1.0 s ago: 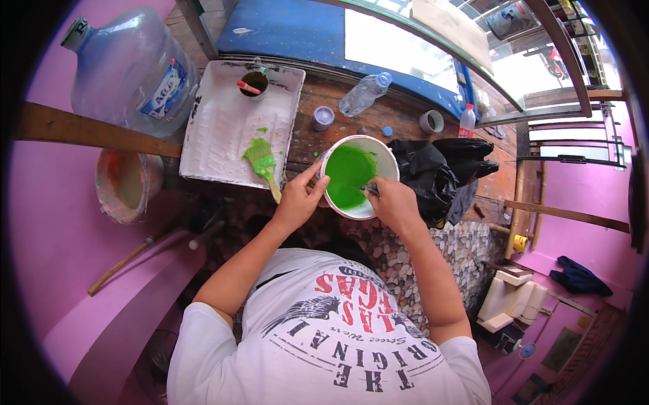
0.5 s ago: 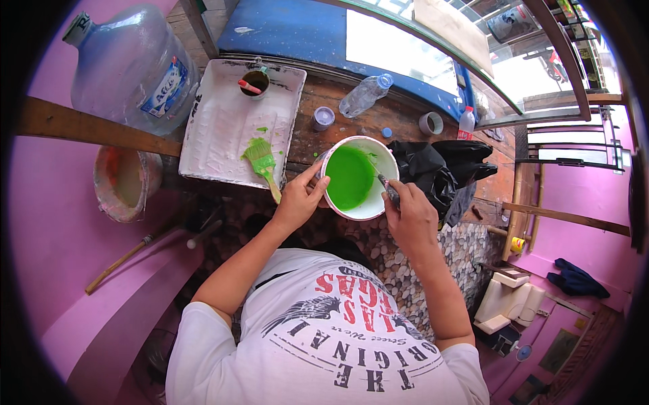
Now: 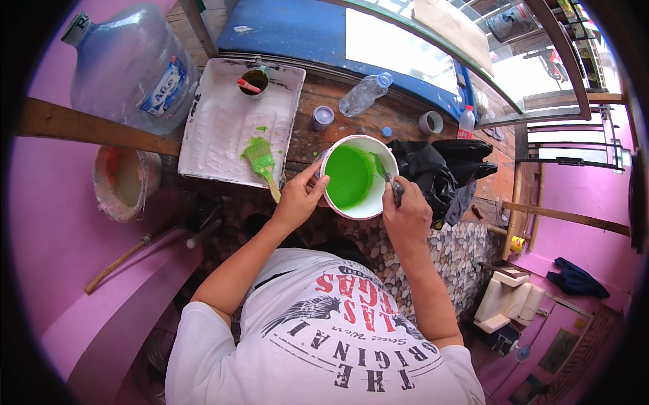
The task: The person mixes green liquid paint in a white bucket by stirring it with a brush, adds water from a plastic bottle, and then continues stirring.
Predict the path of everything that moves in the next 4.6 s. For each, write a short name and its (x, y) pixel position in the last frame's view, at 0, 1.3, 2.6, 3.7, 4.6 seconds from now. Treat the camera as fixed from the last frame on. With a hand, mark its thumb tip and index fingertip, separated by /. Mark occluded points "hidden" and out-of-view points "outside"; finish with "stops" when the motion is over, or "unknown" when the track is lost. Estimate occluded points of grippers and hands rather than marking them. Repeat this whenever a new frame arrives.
putty knife with dark handle: (388, 178) (360, 196) (369, 169) (365, 179) (383, 171)
right hand: (388, 188)/(396, 179) (360, 199)/(365, 193) (367, 175)/(373, 168) (363, 183)/(369, 178) (382, 179)/(388, 173)

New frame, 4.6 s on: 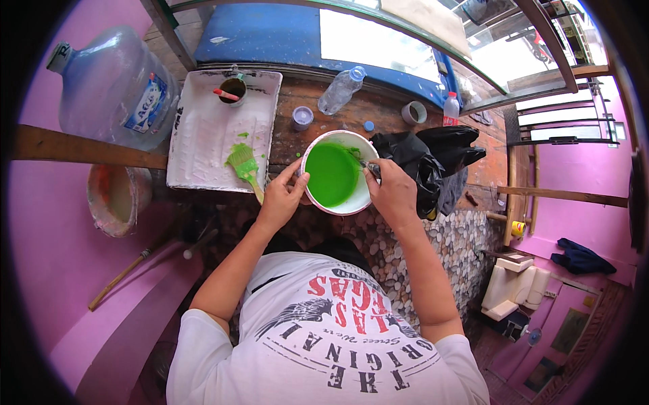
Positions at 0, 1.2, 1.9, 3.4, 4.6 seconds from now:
putty knife with dark handle: (365, 165) (361, 177) (362, 178) (259, 165) (251, 158)
green-stained paintbrush with wooden handle: (246, 169) (246, 169) (246, 169) (221, 175) (374, 185)
left hand: (305, 177)/(302, 160) (308, 175)/(304, 158) (290, 188)/(285, 181) (239, 214)/(245, 215) (309, 162)/(303, 160)
right hand: (365, 173)/(371, 166) (365, 183)/(371, 175) (365, 181)/(371, 175) (265, 199)/(275, 190) (391, 211)/(389, 203)

